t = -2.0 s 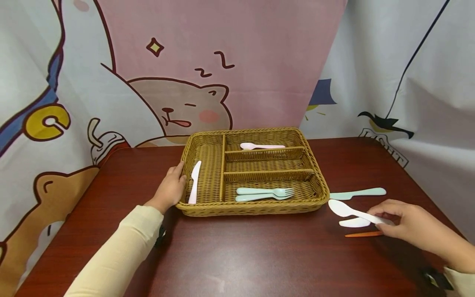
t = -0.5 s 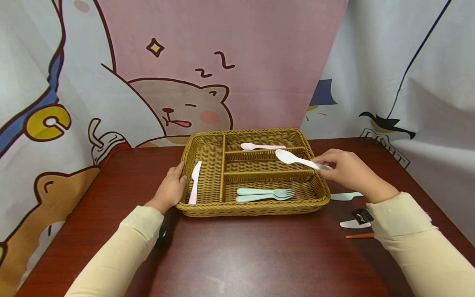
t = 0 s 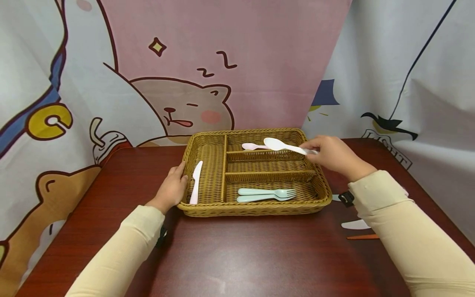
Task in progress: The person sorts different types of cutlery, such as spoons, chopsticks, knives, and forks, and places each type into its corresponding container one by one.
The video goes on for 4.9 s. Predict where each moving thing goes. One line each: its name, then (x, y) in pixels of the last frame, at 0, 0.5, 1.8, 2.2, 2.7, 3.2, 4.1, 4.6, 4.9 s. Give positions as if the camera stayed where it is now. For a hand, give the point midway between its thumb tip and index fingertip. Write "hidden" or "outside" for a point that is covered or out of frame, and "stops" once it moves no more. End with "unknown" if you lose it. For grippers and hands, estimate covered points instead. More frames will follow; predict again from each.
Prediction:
white plastic spoon: (289, 148) (279, 140) (267, 142) (264, 142) (262, 147) stops
right hand: (310, 152) (298, 144) (285, 143) (282, 143) (279, 145) (279, 145) (284, 135) (300, 135) (312, 141)

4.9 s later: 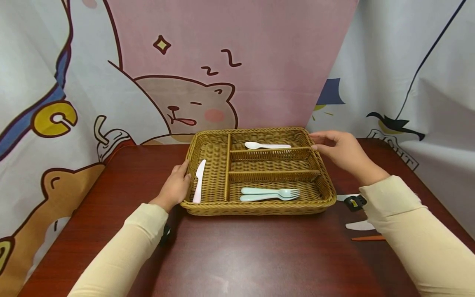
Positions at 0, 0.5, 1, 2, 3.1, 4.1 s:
orange plastic fork: (373, 238) (373, 238) (373, 238) (373, 238) (389, 236) (386, 233)
right hand: (316, 141) (337, 155) (362, 172) (395, 218) (398, 239) (396, 240)

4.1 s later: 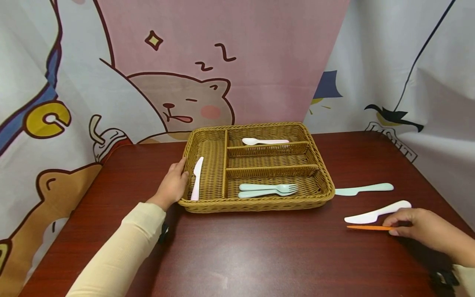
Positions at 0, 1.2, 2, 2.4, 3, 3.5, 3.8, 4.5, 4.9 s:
orange plastic fork: (383, 229) (345, 184) (305, 176) (290, 175) (275, 177) (267, 177) (263, 179) (261, 185) (274, 190)
right hand: (395, 233) (359, 188) (319, 178) (302, 176) (288, 177) (277, 178) (272, 178) (270, 184) (271, 179)

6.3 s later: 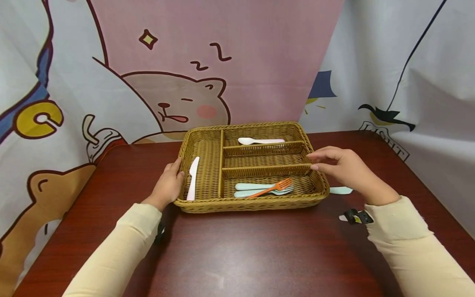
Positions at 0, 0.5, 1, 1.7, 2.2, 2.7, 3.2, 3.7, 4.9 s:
white plastic knife: (344, 218) (344, 218) (344, 218) (344, 218) (368, 211) (367, 211) (367, 211) (372, 204) (313, 145)
right hand: (316, 162) (340, 172) (362, 188) (377, 205) (382, 210) (382, 212) (384, 216) (385, 208) (324, 154)

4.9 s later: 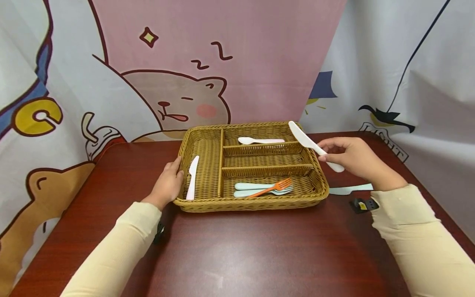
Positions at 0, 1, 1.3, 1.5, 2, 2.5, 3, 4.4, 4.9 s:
white plastic knife: (315, 147) (248, 137) (235, 140) (227, 143) (215, 150) (202, 157) (197, 163) (191, 178) (192, 175)
right hand: (324, 154) (254, 143) (239, 145) (231, 149) (217, 153) (206, 158) (201, 165) (196, 163) (207, 146)

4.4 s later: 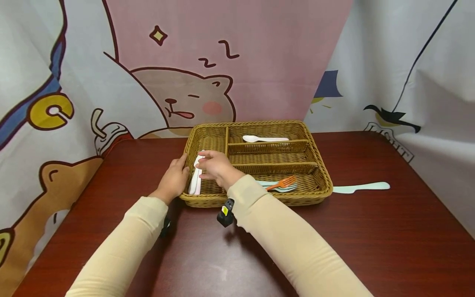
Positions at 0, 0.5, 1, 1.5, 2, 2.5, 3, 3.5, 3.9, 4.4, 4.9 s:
right hand: (202, 159) (213, 143) (240, 132) (277, 133) (313, 140) (335, 152) (350, 164) (358, 176) (360, 183) (363, 188) (364, 191)

